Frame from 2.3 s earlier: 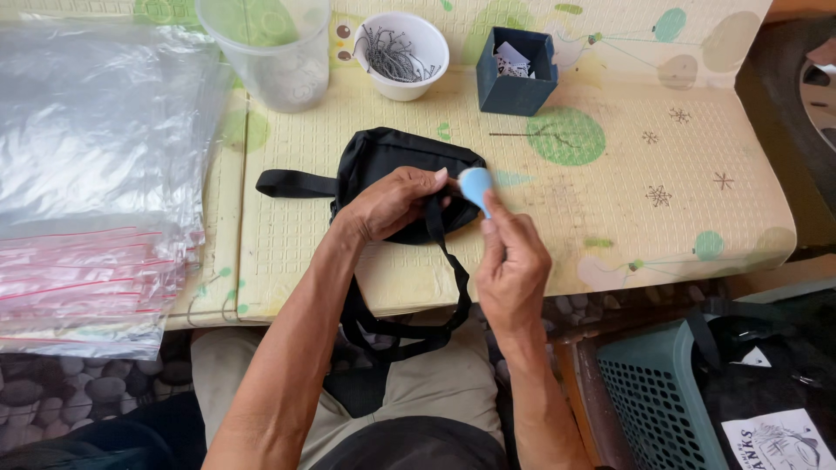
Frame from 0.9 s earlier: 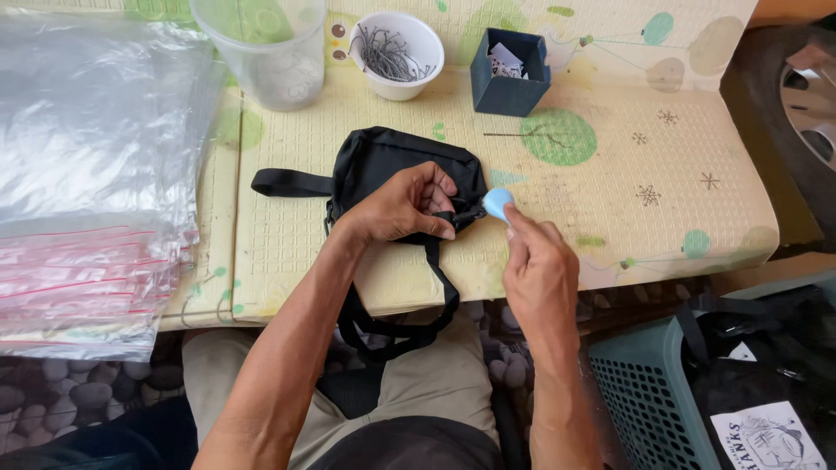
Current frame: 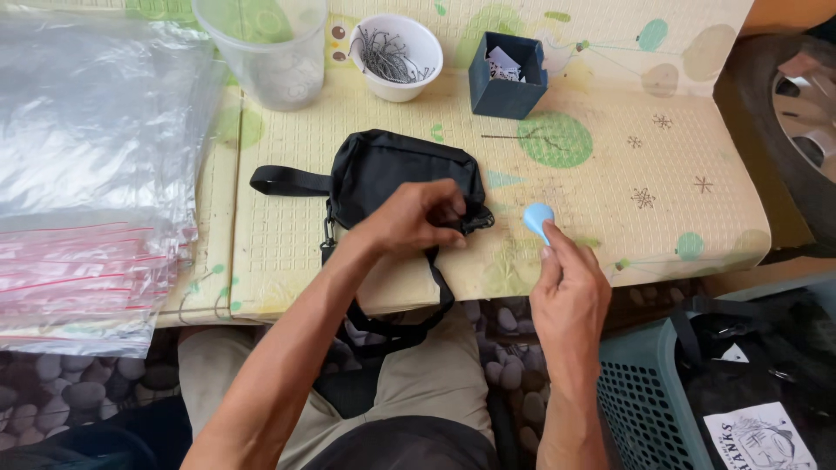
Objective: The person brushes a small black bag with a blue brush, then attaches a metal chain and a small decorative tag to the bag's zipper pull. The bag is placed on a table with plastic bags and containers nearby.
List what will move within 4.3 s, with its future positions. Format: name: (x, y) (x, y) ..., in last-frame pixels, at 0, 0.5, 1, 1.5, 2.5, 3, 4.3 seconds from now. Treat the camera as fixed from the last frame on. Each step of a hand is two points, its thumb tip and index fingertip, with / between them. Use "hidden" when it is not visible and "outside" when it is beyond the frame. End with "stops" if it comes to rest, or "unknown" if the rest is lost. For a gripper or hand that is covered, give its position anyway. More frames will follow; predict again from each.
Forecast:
small black bag with strap: (405, 183) (424, 193) (422, 199) (411, 197) (424, 197) stops
small blue brush: (545, 230) (527, 240) (360, 237) (360, 232) (357, 245) (357, 246) (359, 236)
left hand: (462, 245)/(463, 210) (465, 266)/(442, 250) (325, 248)/(338, 225) (326, 245)/(325, 237) (336, 233)/(347, 226) (334, 232)/(347, 225) (329, 274)/(311, 255)
right hand: (549, 252)/(543, 222) (534, 266)/(534, 238) (375, 257)/(359, 230) (373, 247)/(360, 223) (371, 264)/(354, 242) (372, 264)/(355, 245) (375, 254)/(357, 239)

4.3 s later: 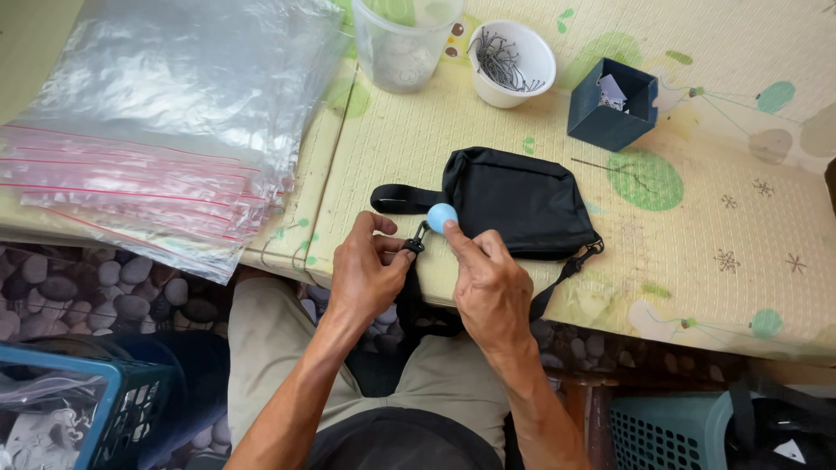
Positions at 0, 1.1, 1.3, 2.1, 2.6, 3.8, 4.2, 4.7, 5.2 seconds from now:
small black bag with strap: (517, 204) (522, 208) (520, 203) (515, 206) (518, 206) (580, 174) (487, 195) (474, 180) (467, 172)
small blue brush: (448, 226) (465, 222) (450, 229) (442, 241) (471, 281) (685, 312) (685, 312) (630, 247) (608, 226)
left hand: (406, 255)/(393, 233) (409, 258)/(419, 250) (418, 259)/(412, 243) (404, 231)/(409, 226) (411, 247)/(417, 242) (543, 257)/(533, 225) (396, 177)/(421, 189) (416, 186)/(423, 151) (453, 191)/(447, 174)
right hand: (459, 247)/(445, 228) (474, 244)/(466, 219) (460, 246)/(450, 222) (449, 260)/(439, 239) (482, 299)/(472, 271) (625, 204)/(659, 216) (441, 272)/(461, 227) (631, 274)/(628, 268) (557, 257)/(561, 254)

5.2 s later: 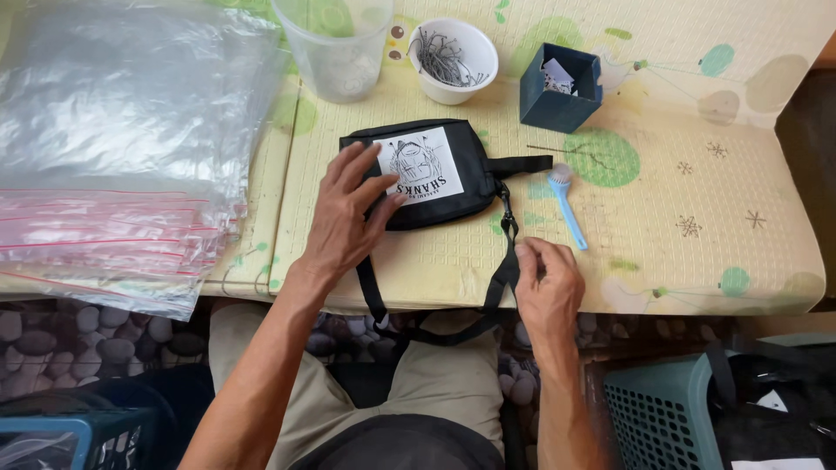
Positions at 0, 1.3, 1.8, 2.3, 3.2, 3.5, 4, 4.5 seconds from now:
left hand: (405, 195)/(397, 178) (386, 186)/(382, 195) (384, 182)/(373, 208) (379, 189)/(370, 208) (390, 210)/(389, 212) (390, 233)/(387, 213) (399, 231)/(395, 218) (417, 239)/(400, 223)
right hand: (520, 246)/(524, 242) (347, 220)/(369, 213) (357, 214)/(351, 209) (346, 218)/(353, 225) (387, 234)/(389, 235) (414, 241)/(419, 244) (439, 235)/(443, 235) (499, 257)/(512, 253)

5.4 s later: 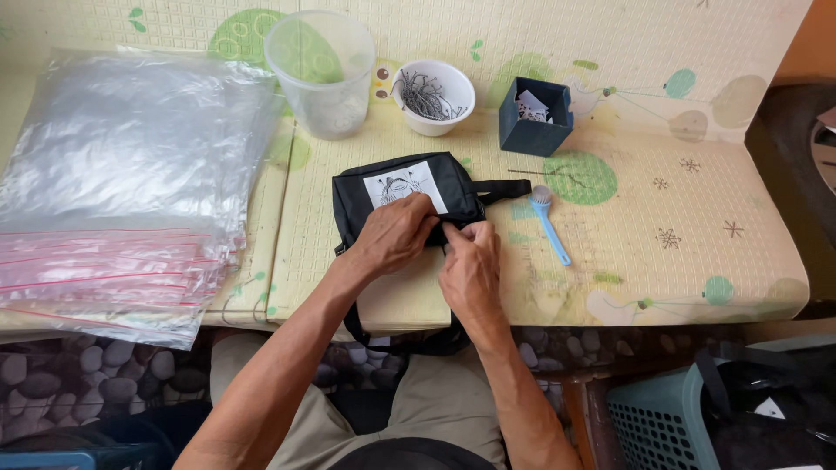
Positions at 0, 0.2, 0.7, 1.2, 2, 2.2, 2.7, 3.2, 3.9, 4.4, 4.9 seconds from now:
left hand: (434, 220)/(428, 220) (437, 224)/(431, 223) (438, 230)/(432, 231) (436, 230)/(431, 231) (445, 242)/(439, 233) (446, 231)/(437, 233) (442, 224)/(431, 226) (440, 223)/(432, 227) (442, 221)/(432, 223) (446, 220)/(439, 224) (443, 214)/(433, 218)
right hand: (451, 249)/(443, 228) (453, 232)/(461, 227) (474, 235)/(504, 220) (461, 234)/(470, 229) (442, 265)/(468, 259) (448, 261)/(450, 252) (459, 218)/(464, 225) (459, 243)/(458, 230) (456, 251)/(487, 239) (471, 214)/(487, 205) (470, 256)/(482, 252)

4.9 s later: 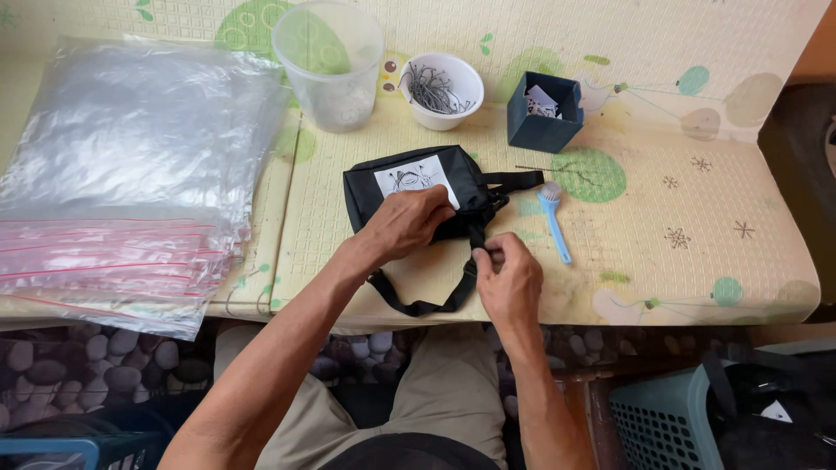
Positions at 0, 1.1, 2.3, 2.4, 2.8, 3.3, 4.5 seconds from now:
left hand: (449, 210)/(439, 214) (457, 212)/(451, 214) (452, 232)/(451, 233) (452, 232)/(452, 229) (445, 211)/(449, 212) (432, 230)/(444, 226) (443, 244)/(439, 233)
right hand: (475, 252)/(488, 249) (463, 206)/(500, 184) (491, 226)/(513, 187) (486, 230)/(515, 183) (447, 237)/(460, 239) (445, 247)/(454, 251) (468, 243)/(473, 244)

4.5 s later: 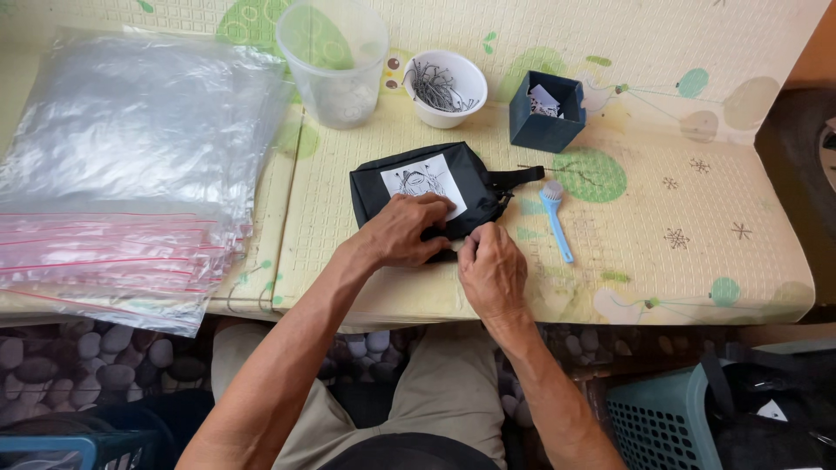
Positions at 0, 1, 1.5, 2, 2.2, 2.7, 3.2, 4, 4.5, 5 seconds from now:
small black bag with strap: (423, 197) (418, 195) (415, 194) (413, 193) (415, 194) (413, 194) (414, 195) (419, 203) (420, 213) (421, 214)
left hand: (445, 243)/(441, 231) (435, 246)/(449, 231) (441, 243)/(451, 237) (431, 246)/(441, 232) (434, 244)/(446, 231) (439, 236)/(448, 226) (444, 233)/(450, 226) (440, 248)/(445, 249) (440, 260)/(436, 253) (418, 235)/(407, 207)
right hand: (470, 241)/(475, 243) (489, 224)/(507, 209) (483, 217)/(503, 189) (488, 223)/(512, 205) (491, 223)/(495, 220) (464, 231)/(483, 227) (475, 223)/(482, 228) (499, 211)/(511, 208) (434, 209)/(452, 179) (425, 210)/(451, 181)

